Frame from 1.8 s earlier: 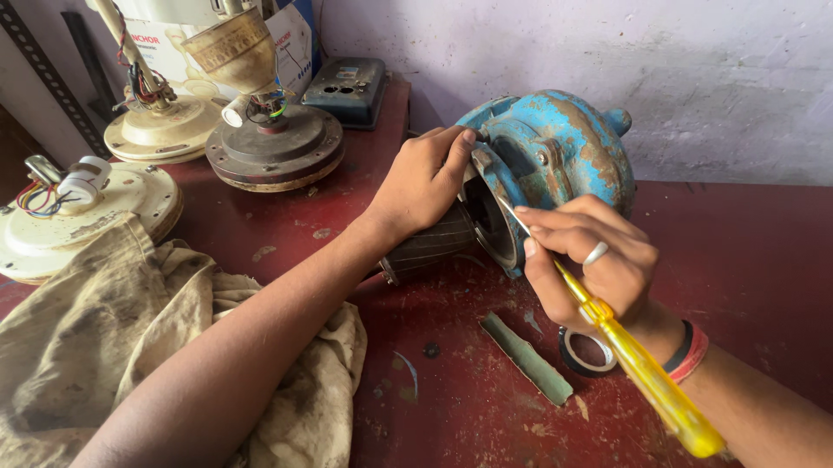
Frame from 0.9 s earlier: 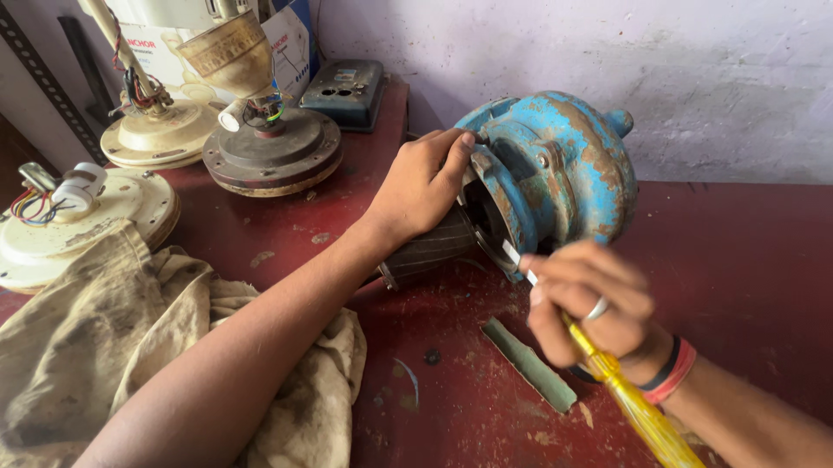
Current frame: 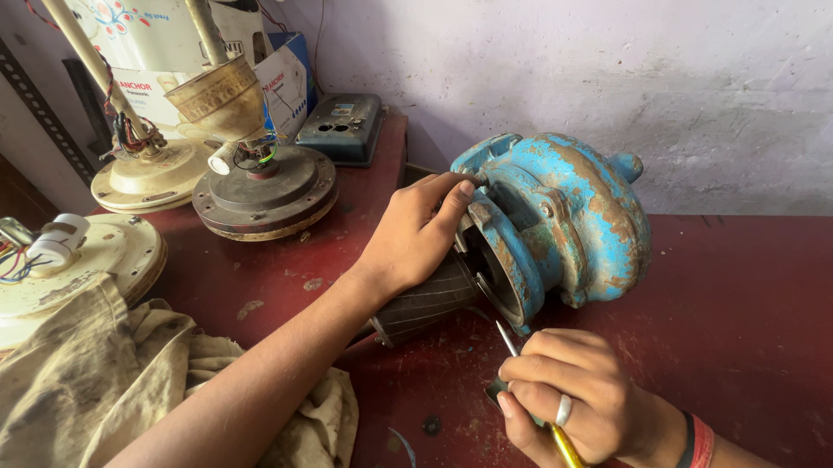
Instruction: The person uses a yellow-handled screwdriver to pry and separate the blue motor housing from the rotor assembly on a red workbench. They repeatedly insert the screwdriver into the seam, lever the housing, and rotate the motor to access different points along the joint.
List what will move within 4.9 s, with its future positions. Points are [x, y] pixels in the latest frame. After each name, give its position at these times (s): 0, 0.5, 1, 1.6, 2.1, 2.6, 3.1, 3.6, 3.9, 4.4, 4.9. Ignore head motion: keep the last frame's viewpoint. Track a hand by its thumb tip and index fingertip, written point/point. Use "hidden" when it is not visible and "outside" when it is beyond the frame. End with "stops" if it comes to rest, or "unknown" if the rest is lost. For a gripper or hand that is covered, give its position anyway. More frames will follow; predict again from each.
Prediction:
yellow-handled screwdriver: [560, 439] [528, 390] [559, 443] outside outside outside [709, 279] [662, 292] [661, 297] stops
blue pump housing with rotor: [534, 233] [546, 238] [600, 249] [587, 277] [549, 267] [534, 271] [562, 275] stops
green sandpaper strip: [500, 394] [500, 394] [500, 394] [500, 394] [500, 394] [500, 394] [500, 394] outside [598, 312] [545, 330] [556, 311]
left hand: [467, 186]/[471, 188] [459, 228]/[486, 186] [568, 466]/[518, 190] [493, 287]/[509, 229] [478, 213]/[489, 196] [468, 220]/[474, 209] outside outside [572, 325]/[575, 298] [537, 325]/[547, 309] [533, 304]/[576, 275]
right hand: [503, 390]/[521, 396] [511, 420]/[542, 430] outside outside outside [738, 426]/[683, 431] [699, 289]/[709, 300] [657, 310]/[679, 313] [657, 315]/[678, 315] [655, 317]/[667, 319] [651, 313]/[666, 308]

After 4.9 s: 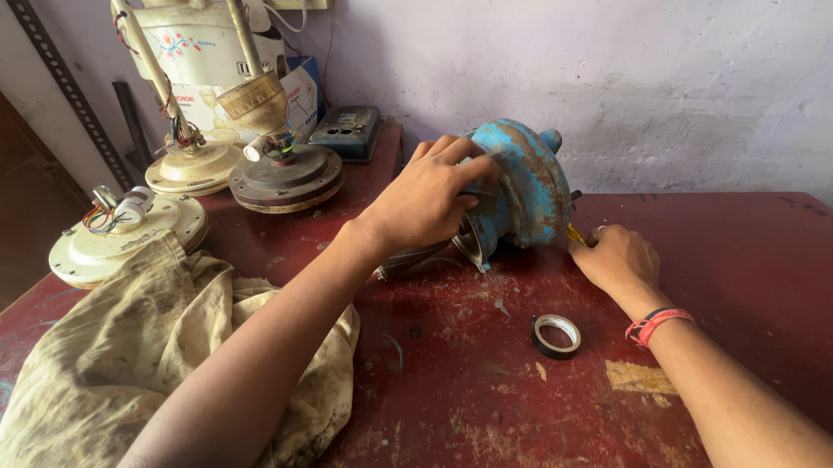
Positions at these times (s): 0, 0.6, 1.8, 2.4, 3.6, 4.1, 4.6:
yellow-handled screwdriver: [578, 238] [575, 239] [575, 240] [573, 239] [586, 273] stops
green sandpaper strip: [479, 205] [471, 210] [471, 232] hidden hidden [470, 247] [473, 207]
left hand: [469, 206]/[491, 188] [465, 221]/[481, 190] [467, 195]/[478, 162] [528, 252]/[467, 173] [478, 222]/[476, 192] [432, 165]/[428, 160] [425, 191]/[435, 161]
right hand: [573, 246]/[586, 246] [573, 250]/[588, 249] [571, 248]/[587, 247] [573, 252]/[587, 247] [545, 229]/[544, 217] [460, 256]/[470, 208] [445, 276]/[468, 203]

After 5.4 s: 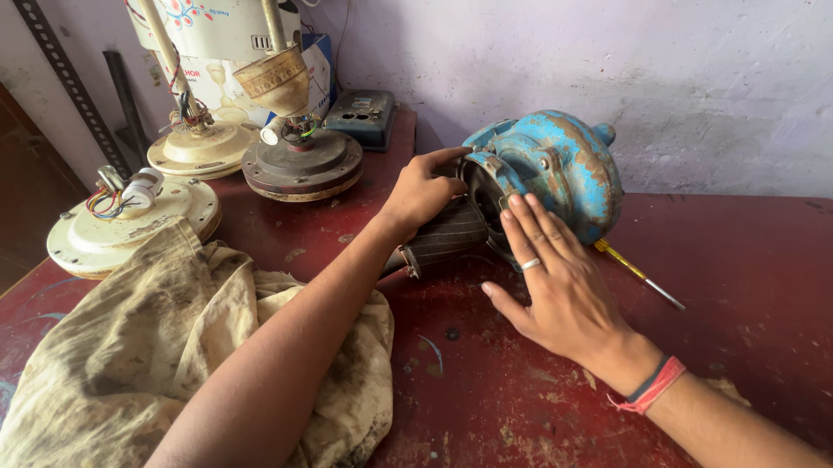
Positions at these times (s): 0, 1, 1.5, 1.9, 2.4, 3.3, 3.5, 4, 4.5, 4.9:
green sandpaper strip: [508, 205] [503, 207] [492, 221] [513, 235] [529, 213] [532, 211] [516, 192] [530, 202] [526, 206] [505, 212]
left hand: [459, 187]/[466, 150] [462, 191]/[467, 150] [467, 194]/[467, 150] [466, 194]/[467, 151] [468, 195]/[468, 152] [469, 194]/[467, 152] [469, 192]/[467, 151] [486, 235]/[442, 148] [468, 250]/[448, 157] [448, 234]/[457, 148]
right hand: [484, 282]/[507, 202] [484, 286]/[502, 204] [486, 289]/[496, 223] [548, 238]/[532, 221] [519, 233]/[529, 214] [523, 215]/[531, 208] [513, 200]/[522, 191] [517, 216]/[524, 201] [512, 219]/[522, 202] [497, 227]/[503, 202]

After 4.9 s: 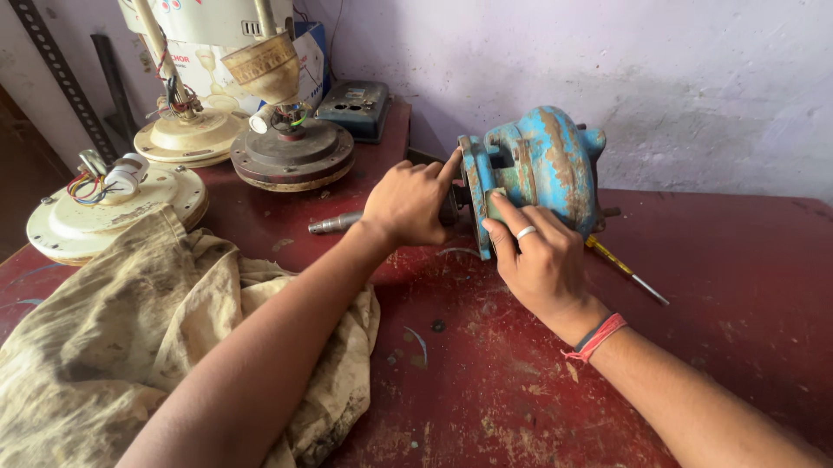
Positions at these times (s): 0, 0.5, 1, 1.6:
green sandpaper strip: [496, 204] [480, 165] [482, 200] [478, 199]
left hand: [440, 226]/[451, 141] [449, 227]/[444, 161] [451, 229]/[441, 170] [455, 227]/[445, 173]
right hand: [487, 219]/[493, 195] [465, 190]/[473, 173] [468, 217]/[470, 194] [467, 220]/[467, 202]

